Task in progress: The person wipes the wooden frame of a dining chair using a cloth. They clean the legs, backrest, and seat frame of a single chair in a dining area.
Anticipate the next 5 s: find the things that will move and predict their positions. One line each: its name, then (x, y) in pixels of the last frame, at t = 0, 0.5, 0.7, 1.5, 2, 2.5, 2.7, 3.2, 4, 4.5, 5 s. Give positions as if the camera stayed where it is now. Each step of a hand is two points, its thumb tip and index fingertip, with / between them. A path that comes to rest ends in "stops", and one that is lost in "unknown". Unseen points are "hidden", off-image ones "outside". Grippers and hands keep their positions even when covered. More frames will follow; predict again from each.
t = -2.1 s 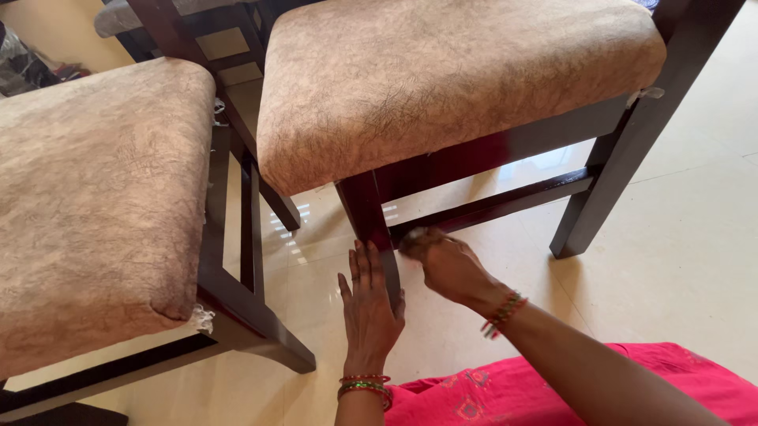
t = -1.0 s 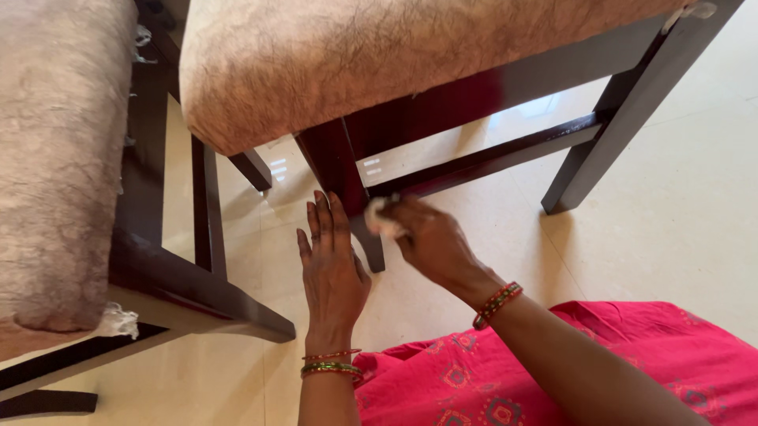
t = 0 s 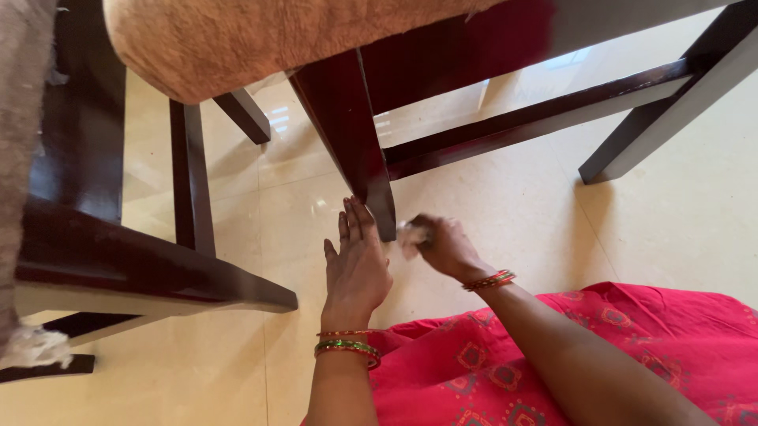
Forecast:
small off-white cloth: (412, 238) (399, 255) (402, 199) (370, 226) (327, 191) (388, 244) (409, 206) (404, 206) (399, 269) (390, 239) (415, 153)
left hand: (386, 259)/(354, 199) (373, 271)/(362, 212) (366, 271)/(363, 215) (332, 273)/(315, 211) (325, 266)/(302, 207) (347, 267)/(320, 209) (345, 271)/(328, 210) (351, 264)/(334, 207) (366, 252)/(330, 194) (348, 240)/(293, 178) (365, 212)/(324, 164)
right hand: (415, 235)/(406, 221) (409, 253)/(399, 235) (406, 208)/(404, 181) (378, 248)/(349, 233) (350, 230)/(330, 202) (407, 259)/(391, 249) (416, 216)/(408, 199) (404, 221)/(401, 204) (404, 254)/(390, 242) (404, 254)/(384, 244) (414, 197)/(383, 160)

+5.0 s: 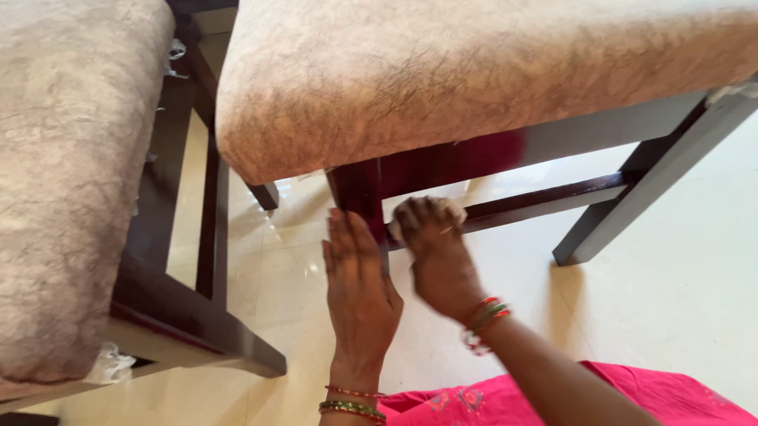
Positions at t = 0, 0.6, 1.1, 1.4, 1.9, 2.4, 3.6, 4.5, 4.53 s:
small off-white cloth: (424, 215) (525, 194) (533, 199) (436, 224) (552, 199) (545, 215) (674, 150) (683, 132) (673, 139)
left hand: (379, 260)/(354, 215) (383, 291)/(392, 230) (403, 287)/(409, 229) (395, 293)/(406, 229) (393, 300)/(409, 233) (390, 296)/(394, 240) (506, 315)/(529, 230) (749, 109)/outside (751, 108)/outside
right hand: (420, 252)/(397, 218) (512, 213)/(506, 184) (525, 212)/(514, 183) (437, 241)/(424, 206) (545, 213)/(536, 183) (543, 226)/(535, 198) (670, 191)/(660, 151) (682, 186)/(698, 128) (678, 193)/(691, 137)

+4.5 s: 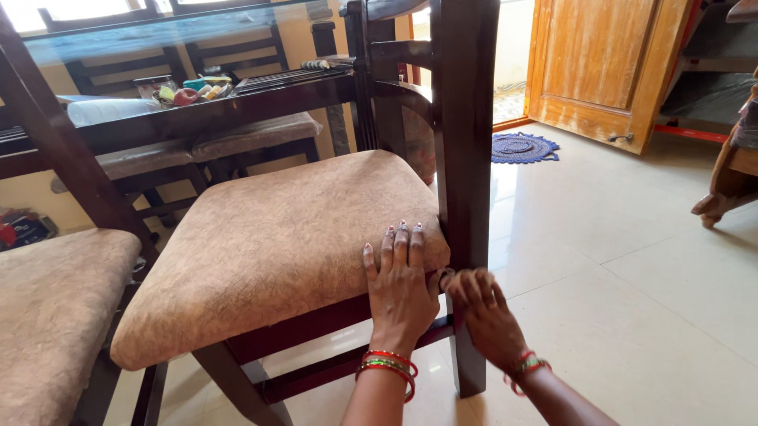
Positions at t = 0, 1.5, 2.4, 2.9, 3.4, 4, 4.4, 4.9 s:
small off-white cloth: (454, 279) (471, 178) outside (455, 83) outside outside outside outside
left hand: (435, 274)/(415, 228) (422, 283)/(425, 221) (416, 280)/(409, 237) (471, 228)/(467, 189) (461, 139)/(459, 69) (471, 86)/outside (469, 57)/outside (464, 55)/outside
right hand: (472, 313)/(457, 279) (466, 218)/(448, 183) (433, 44)/outside (440, 133)/(423, 83) outside outside outside outside

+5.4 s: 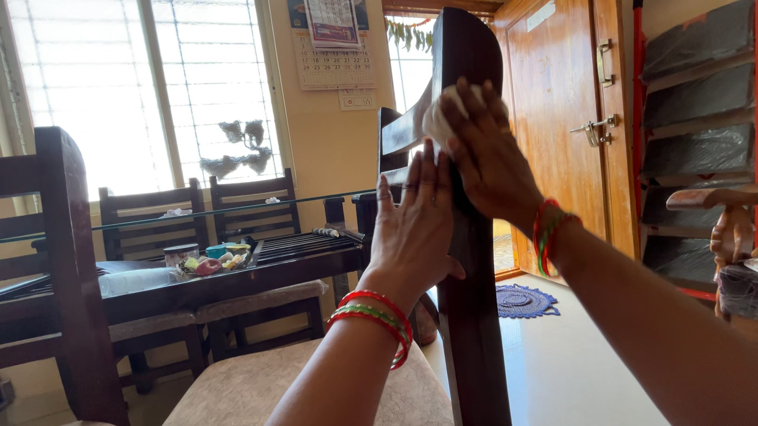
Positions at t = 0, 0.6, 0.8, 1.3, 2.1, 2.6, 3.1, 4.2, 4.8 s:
small off-white cloth: (457, 116) (470, 163) (466, 188) (458, 304) (469, 339) (477, 356) (463, 271) (482, 248) (487, 286)
left hand: (468, 280)/(439, 152) (470, 272)/(430, 164) (472, 292)/(439, 189) (476, 407)/(431, 313) outside/(434, 376) outside/(451, 379) outside/(454, 381) (498, 376)/(461, 314) (476, 362)/(461, 308)
right hand: (452, 140)/(445, 96) (458, 190)/(453, 141) (456, 221)/(449, 174) (446, 338)/(435, 299) (459, 375)/(456, 330) (463, 388)/(470, 340) (454, 298)/(465, 252) (475, 259)/(476, 228) (481, 314)/(483, 270)

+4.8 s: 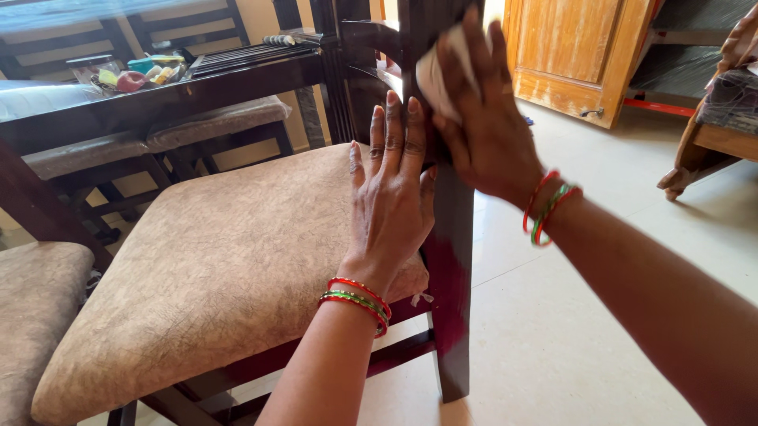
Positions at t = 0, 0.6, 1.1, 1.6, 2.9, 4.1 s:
small off-white cloth: (448, 71) (450, 115) (450, 199) (440, 35) (432, 81) (450, 118)
left hand: (429, 169)/(412, 103) (433, 137)/(406, 72) (436, 163)/(441, 107) (439, 242)/(420, 189) (405, 257)/(396, 206) (416, 267)/(422, 213)
right hand: (438, 112)/(443, 44) (438, 155)/(447, 96) (426, 233)/(440, 183) (429, 79)/(436, 5) (411, 117)/(419, 44) (435, 153)/(442, 90)

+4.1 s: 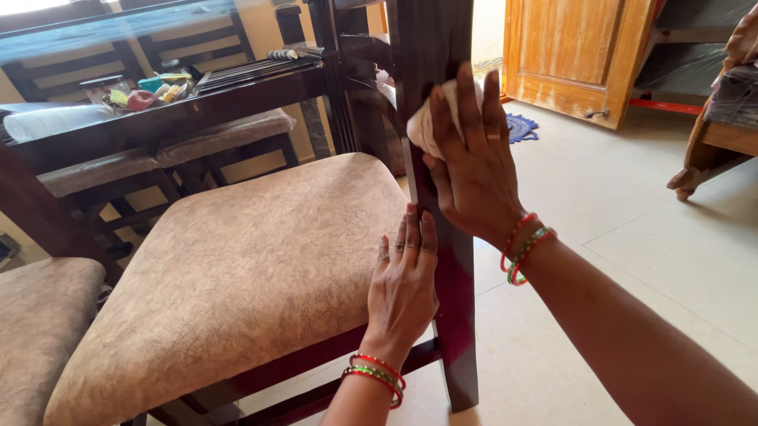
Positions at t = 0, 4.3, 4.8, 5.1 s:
left hand: (418, 268)/(422, 214) (431, 46)/outside (434, 28)/outside (431, 36)/outside

